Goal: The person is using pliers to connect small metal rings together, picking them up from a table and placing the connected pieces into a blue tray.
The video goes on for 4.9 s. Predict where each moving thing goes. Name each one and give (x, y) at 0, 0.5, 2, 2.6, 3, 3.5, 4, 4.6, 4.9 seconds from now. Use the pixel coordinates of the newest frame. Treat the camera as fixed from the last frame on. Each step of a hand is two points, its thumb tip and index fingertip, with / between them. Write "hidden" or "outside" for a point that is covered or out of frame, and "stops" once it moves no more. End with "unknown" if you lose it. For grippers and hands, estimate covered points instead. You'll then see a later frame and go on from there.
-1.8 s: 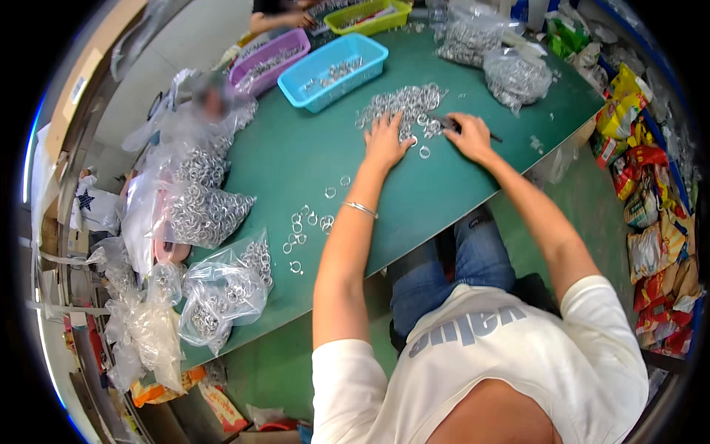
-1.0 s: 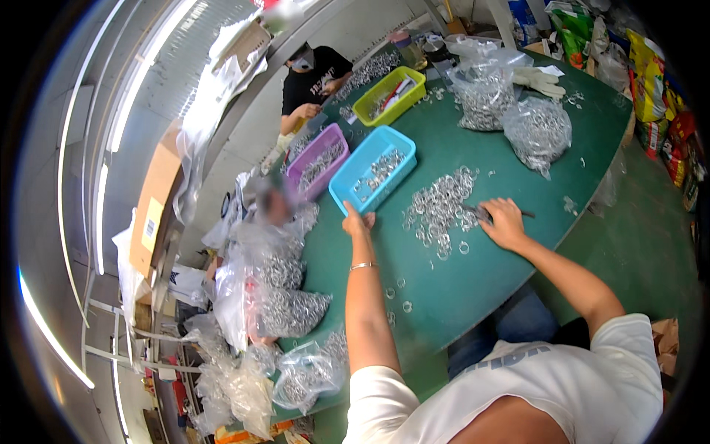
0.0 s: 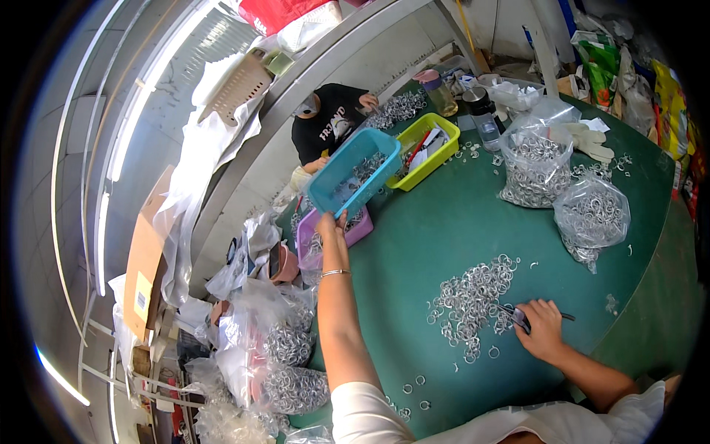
blue plastic tray: (354, 173) (360, 181) (360, 195) stops
needle-nose pliers: (520, 317) (520, 319) (486, 287) (467, 308) (462, 317) (481, 318) (477, 334) (472, 354) (477, 356)
small bunch of metal rings: hidden hidden hidden hidden hidden (464, 330) (457, 346) (452, 355) (466, 357)
left hand: (329, 212)/(332, 213) (326, 213)/(341, 221) (457, 317)/(453, 290) (439, 338)/(434, 313) (439, 349)/(428, 329) (469, 338)/(459, 322) (456, 348)/(453, 342) (452, 357)/(440, 348) (469, 362)/(457, 347)
right hand: (520, 325)/(522, 309) (521, 327)/(522, 310) (484, 290)/(488, 281) (463, 322)/(466, 309) (461, 323)/(463, 313) (462, 326)/(468, 323) (458, 342)/(462, 341) (469, 362)/(476, 353) (474, 363)/(474, 353)

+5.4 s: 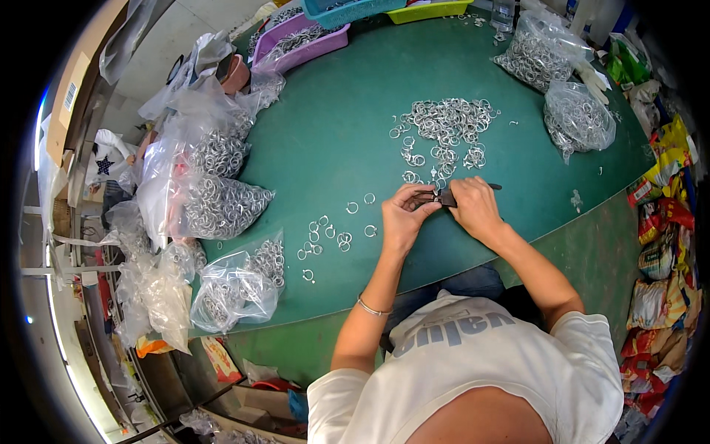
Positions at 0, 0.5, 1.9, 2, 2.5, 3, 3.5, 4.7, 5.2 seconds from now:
needle-nose pliers: (447, 198) (473, 184) (443, 174) (435, 169) (432, 171) (433, 165) (428, 177) (430, 191) (436, 194)
small bunch of metal rings: (436, 199) (418, 187) (411, 188) (410, 183) (406, 188) (420, 187) (414, 196) (407, 181) (408, 188)
left hand: (438, 205)/(433, 187) (412, 183)/(417, 174) (401, 176)/(410, 180) (398, 175)/(407, 177) (392, 180)/(392, 178) (383, 190)/(383, 184) (406, 193)/(410, 180) (399, 184)/(395, 178) (407, 191)/(403, 189)
right hand: (450, 203)/(456, 192) (454, 188)/(458, 192) (425, 176)/(430, 172) (425, 177)/(430, 175) (411, 177)/(413, 182) (414, 170)/(417, 174) (412, 185)/(410, 192) (427, 199)/(438, 194) (437, 201)/(441, 193)

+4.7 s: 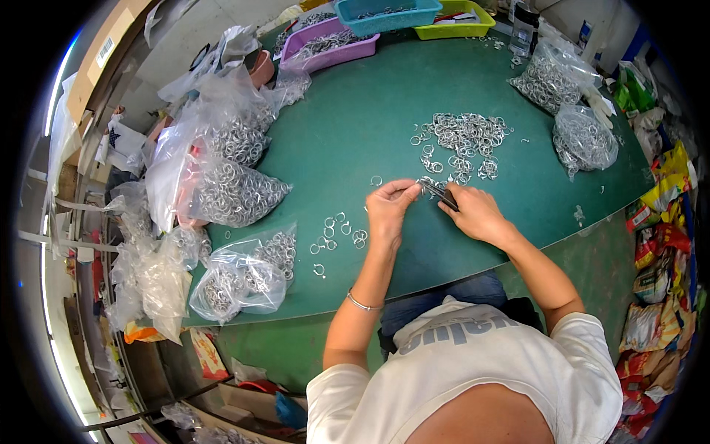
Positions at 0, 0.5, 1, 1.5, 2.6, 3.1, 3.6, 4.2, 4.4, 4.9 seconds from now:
needle-nose pliers: (446, 196) (450, 201) (446, 204) (450, 213) (466, 191) (454, 188) (457, 186) (471, 147) (460, 146) (500, 122)
small bunch of metal rings: (425, 185) (425, 192) (429, 195) (438, 211) (439, 198) (430, 196) (435, 193) hidden hidden hidden
left hand: (418, 187)/(414, 182) (424, 194)/(420, 193) (432, 199)/(427, 195) (440, 219)/(438, 206) (432, 201)/(435, 195) (428, 194)/(434, 198) (423, 202)/(421, 204) (403, 194)/(400, 177) (436, 183)/(435, 162) (416, 168)/(421, 161)
right hand: (443, 204)/(453, 200) (451, 208)/(455, 201) (442, 212)/(452, 205) (454, 216)/(456, 204) (446, 200)/(446, 198) (444, 195)/(440, 191) (438, 190)/(442, 194) (463, 154)/(465, 143) (464, 151)/(460, 137) (489, 123)/(497, 124)

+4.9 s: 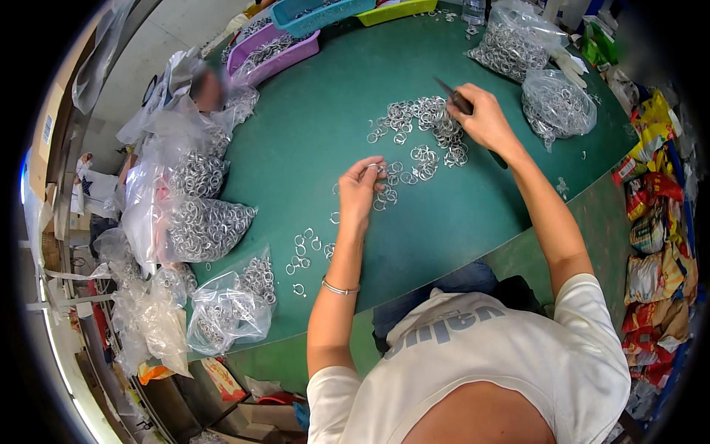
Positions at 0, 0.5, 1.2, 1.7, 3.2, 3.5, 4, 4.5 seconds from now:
needle-nose pliers: (460, 102) (449, 112) (433, 140) (434, 128) (418, 160) (420, 167) (426, 188) (431, 173)
tangled cluster of metal rings: hidden hidden (405, 160) (402, 151) (391, 172) (384, 174) (391, 194) (404, 200)
left hand: (377, 167)/(382, 159) (408, 171)/(392, 143) (391, 162)/(394, 157) (384, 170)/(381, 159) (388, 172)/(389, 170) (370, 171)/(379, 165) (376, 180)/(397, 188) (394, 184)/(410, 197)
right hand: (448, 106)/(458, 104) (433, 124)/(440, 125) (414, 153)/(418, 155) (418, 131)/(422, 130) (400, 173)/(396, 169) (404, 179)/(412, 181) (414, 202)/(416, 196) (408, 187)/(408, 182)

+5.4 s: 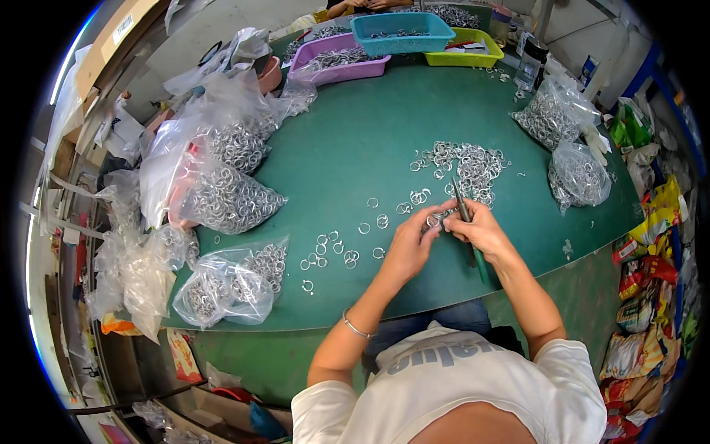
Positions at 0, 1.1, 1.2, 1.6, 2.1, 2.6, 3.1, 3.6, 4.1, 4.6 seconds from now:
needle-nose pliers: (464, 212) (466, 211) (465, 211) (446, 231) (447, 239) (452, 248) (480, 233) (463, 222) (440, 215) (443, 214)
tangled cluster of metal rings: (438, 220) (439, 214) (437, 215) (426, 218) (438, 238) (444, 245) (424, 232) (437, 232) (420, 225) (420, 225)
left hand: (438, 224)/(436, 205) (432, 217)/(432, 209) (433, 220)/(433, 215) (428, 223)/(424, 218) (439, 245)/(436, 228) (449, 253)/(446, 234) (421, 228)/(429, 223) (430, 232)/(434, 224) (414, 222)/(419, 220) (416, 223)/(418, 218)
right hand: (445, 221)/(444, 214) (444, 214)/(446, 213) (443, 215)/(445, 214) (440, 239)/(450, 233) (442, 246)/(445, 232) (454, 251)/(462, 244) (465, 240)/(469, 242) (442, 235)/(442, 229) (427, 222)/(428, 227) (426, 224)/(423, 228)

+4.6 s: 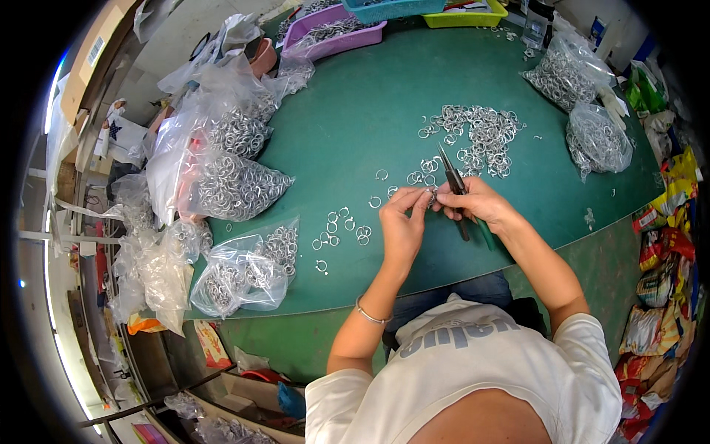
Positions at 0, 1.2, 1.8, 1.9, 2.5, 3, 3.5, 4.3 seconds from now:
needle-nose pliers: (456, 183) (456, 168) (455, 185) (456, 186) (452, 210) (451, 218) (475, 200) (478, 199)
small metal ring: hidden hidden (430, 194) (425, 194) (423, 198) (445, 218) (444, 206) (456, 209)
left hand: (428, 195)/(429, 189) (389, 199)/(389, 189) (423, 192)/(423, 187) (421, 193)/(418, 187) (425, 204)/(418, 197) (447, 224)/(443, 207) (439, 210)/(443, 201) (444, 212)/(447, 208)
right hand: (439, 195)/(436, 199) (443, 184)/(445, 185) (437, 195)/(439, 195) (440, 196)/(447, 196) (444, 219)/(457, 208) (454, 223)/(456, 213) (460, 209)/(458, 213) (459, 203)/(461, 206)

